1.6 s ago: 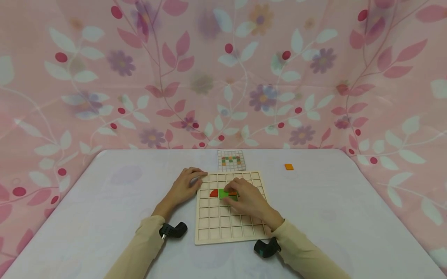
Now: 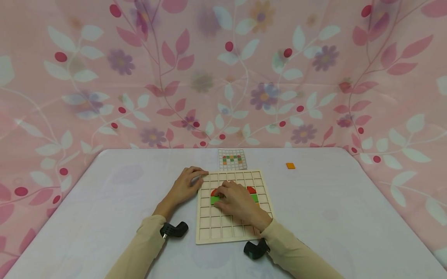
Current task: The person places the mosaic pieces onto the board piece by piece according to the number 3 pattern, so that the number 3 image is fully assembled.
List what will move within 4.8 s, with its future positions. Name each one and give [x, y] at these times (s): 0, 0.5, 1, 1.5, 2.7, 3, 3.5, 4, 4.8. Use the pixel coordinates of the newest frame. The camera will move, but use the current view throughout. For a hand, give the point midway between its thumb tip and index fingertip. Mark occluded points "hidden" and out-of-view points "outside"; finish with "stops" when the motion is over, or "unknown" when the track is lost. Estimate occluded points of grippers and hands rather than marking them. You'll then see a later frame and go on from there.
right hand: [212, 202] [212, 202] [212, 203] [213, 202] [226, 187] [233, 181] [245, 173] [261, 167] [284, 163]

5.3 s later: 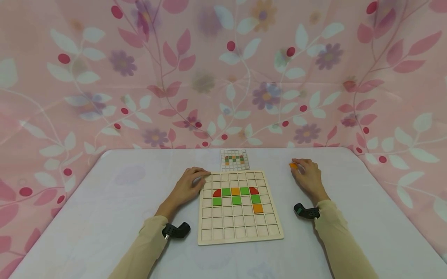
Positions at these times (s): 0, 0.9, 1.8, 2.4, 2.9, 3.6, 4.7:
orange square mosaic tile: [294, 166] [294, 166] [291, 164] [282, 164] [273, 165] [259, 168] [231, 189]
right hand: [293, 166] [294, 168] [291, 165] [281, 165] [272, 166] [258, 170] [228, 192]

